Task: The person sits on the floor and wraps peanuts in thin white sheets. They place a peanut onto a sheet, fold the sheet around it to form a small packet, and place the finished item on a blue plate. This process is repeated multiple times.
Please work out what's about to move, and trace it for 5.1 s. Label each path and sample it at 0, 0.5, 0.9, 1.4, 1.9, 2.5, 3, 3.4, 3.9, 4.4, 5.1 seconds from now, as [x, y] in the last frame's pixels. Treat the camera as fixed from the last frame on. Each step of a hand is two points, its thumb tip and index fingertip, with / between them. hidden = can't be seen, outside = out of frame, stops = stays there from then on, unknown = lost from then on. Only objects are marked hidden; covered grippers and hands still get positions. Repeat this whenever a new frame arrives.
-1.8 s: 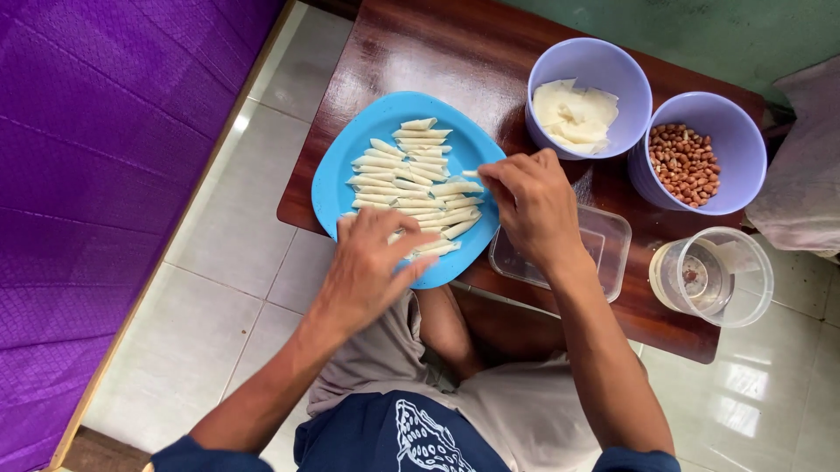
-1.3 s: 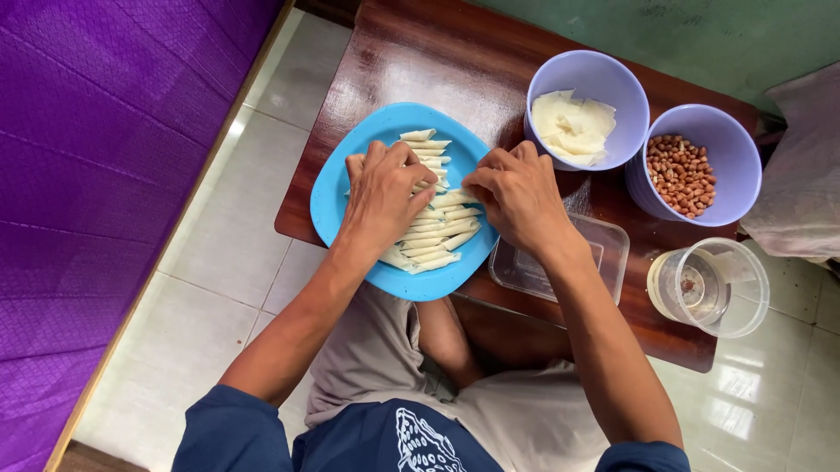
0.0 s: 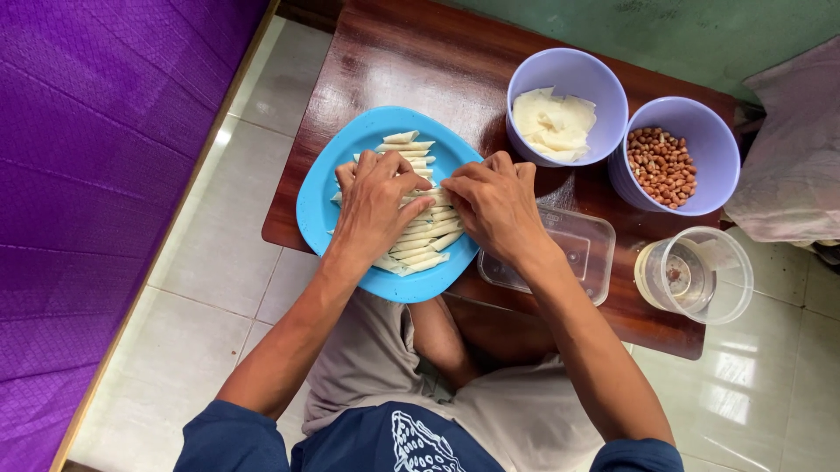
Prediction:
rolled white packet: [432, 191] [445, 154] stops
left hand: [431, 199]/[428, 189] [472, 268]/[475, 245] [471, 216]/[474, 206] [467, 228]/[487, 208] [559, 251]/[552, 205] [561, 265]/[568, 222] [552, 275]/[555, 226] [545, 273]/[554, 230] [549, 257]/[564, 235] [535, 137]/[559, 113] [579, 223]/[582, 147]
right hand: [449, 191]/[449, 191] [519, 232]/[513, 224] [518, 239]/[513, 230] [512, 232]/[508, 224] [577, 259]/[581, 243] [579, 263]/[585, 245] [571, 273]/[576, 253] [565, 266]/[570, 248] [577, 260]/[574, 245] [541, 148]/[538, 125] [597, 197]/[586, 181]

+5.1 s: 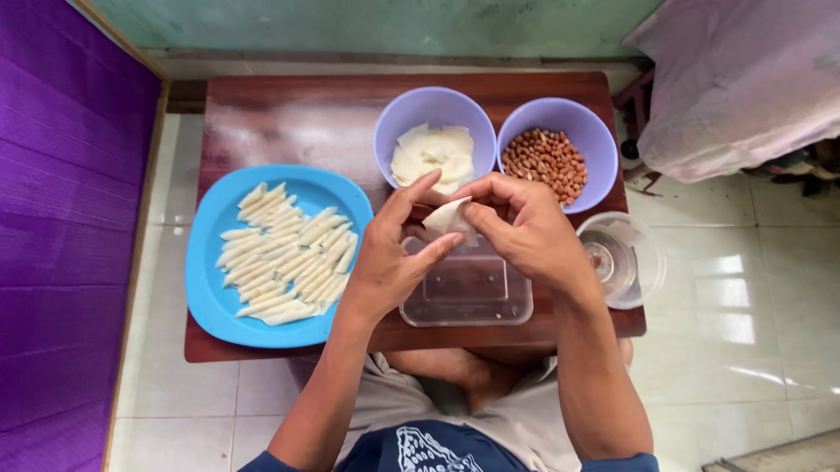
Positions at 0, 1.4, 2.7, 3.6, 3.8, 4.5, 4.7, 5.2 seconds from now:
thin white wrapper sheet: [446, 216] [483, 261] [449, 255] [447, 247] [449, 247] [444, 249] stops
left hand: [461, 239]/[437, 171] [427, 250]/[463, 262] [447, 266]/[448, 277] stops
right hand: [466, 212]/[452, 200] [480, 263]/[487, 272] [459, 272]/[463, 270] [458, 255]/[460, 265] [460, 254]/[463, 266] [458, 257]/[460, 267] stops

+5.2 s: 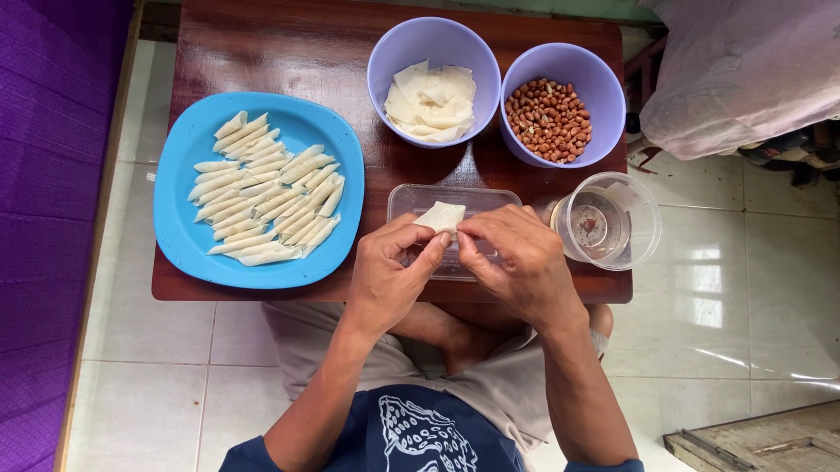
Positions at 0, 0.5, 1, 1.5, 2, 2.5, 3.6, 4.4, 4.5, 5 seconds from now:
thin white wrapper sheet: [441, 218] [441, 216] [444, 213] [441, 216] [429, 193] [436, 204] [441, 216] [455, 252] [458, 247] [480, 238]
left hand: [449, 240]/[445, 255] [448, 237]/[448, 250] [451, 240]/[454, 249] [440, 232]/[449, 245] [429, 225]/[441, 239] [437, 232]/[446, 253] [433, 231]/[447, 244] [438, 241]/[435, 263] [437, 232]/[438, 258] [452, 236]/[468, 219]
right hand: [458, 230]/[457, 233] [461, 230]/[457, 236] [461, 235]/[457, 236] [478, 177]/[473, 182] [445, 220]/[441, 216] [448, 218]/[446, 222] [457, 211]/[461, 217] [463, 242]/[472, 204] [469, 241]/[482, 210] [491, 236]/[522, 195]

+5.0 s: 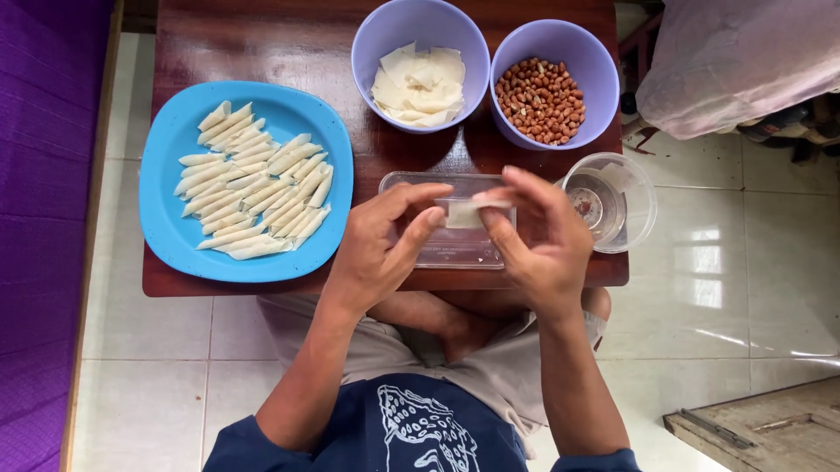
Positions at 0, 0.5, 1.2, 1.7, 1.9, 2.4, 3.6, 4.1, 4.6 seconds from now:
thin white wrapper sheet: [470, 212] [461, 225] [470, 221] [483, 208] [474, 211] [471, 217] [465, 196] [469, 226] [455, 213]
left hand: [439, 208]/[455, 191] [455, 235]/[461, 209] [469, 207]/[470, 205] [481, 226]/[485, 222] [472, 226]/[464, 186] [470, 221]/[456, 176] [468, 221]/[456, 197] [464, 219]/[460, 211] [435, 219]/[436, 201]
right hand: [481, 210]/[510, 165] [467, 231]/[470, 206] [481, 222]/[496, 194] [485, 230]/[503, 194] [484, 228]/[504, 201] [484, 225]/[503, 194] [474, 221]/[492, 200] [483, 216]/[498, 194] [468, 212]/[468, 194]

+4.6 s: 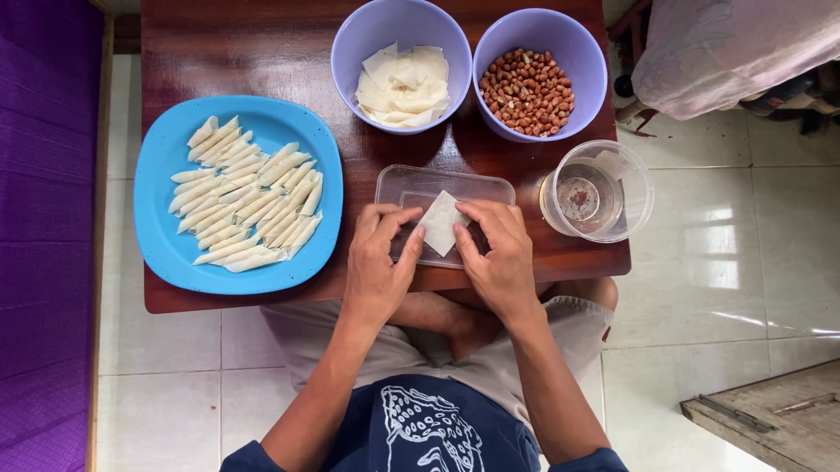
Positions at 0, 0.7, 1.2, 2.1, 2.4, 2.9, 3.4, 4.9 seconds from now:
thin white wrapper sheet: [442, 223] [454, 230] [454, 230] [454, 230] [454, 230] [454, 230] [459, 213] [453, 205]
reddish-brown peanut: hidden hidden hidden hidden hidden [537, 95] [475, 221] hidden
left hand: [422, 231]/[422, 212] [450, 198]/[466, 181] [495, 102]/[497, 84] [491, 97]/[499, 79] [490, 98]/[498, 78] [493, 98]/[499, 78] [458, 223]/[465, 216] [450, 239]/[451, 226]
right hand: [455, 222]/[454, 204] [508, 205]/[499, 186] [527, 102]/[519, 78] [517, 117]/[512, 100] [553, 93]/[545, 96] [549, 100]/[536, 98] [484, 232]/[474, 227] [459, 229]/[456, 228]

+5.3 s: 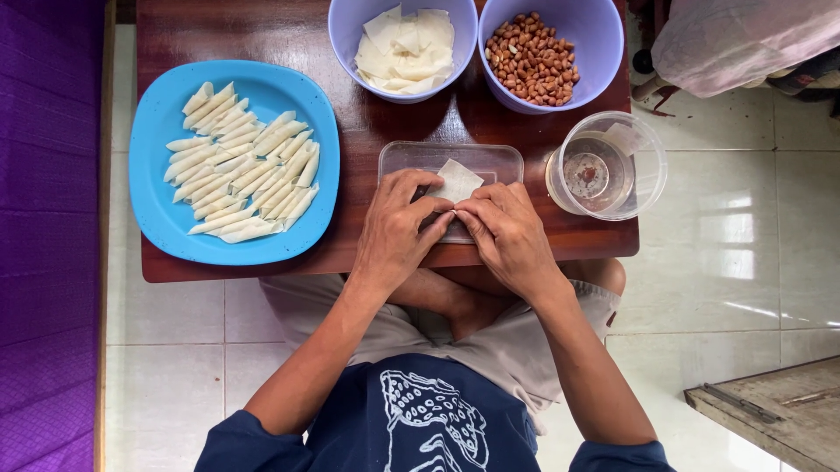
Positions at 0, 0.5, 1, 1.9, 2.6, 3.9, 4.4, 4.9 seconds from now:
thin white wrapper sheet: [455, 185] [455, 184] [453, 183] [447, 184] [444, 182] [437, 176] [433, 173] [430, 184]
left hand: [452, 213]/[450, 206] [450, 213]/[448, 209] [446, 210]/[445, 205] [441, 210]/[439, 204] [436, 205]/[434, 199] [422, 188]/[421, 169] [438, 191]/[431, 167] [438, 196]/[422, 171]
right hand: [460, 209]/[458, 208] [456, 215]/[453, 210] [452, 207]/[453, 207] [453, 206]/[448, 205] [456, 202]/[443, 198] [450, 184]/[438, 170] [440, 181]/[431, 174] [434, 194]/[412, 196]

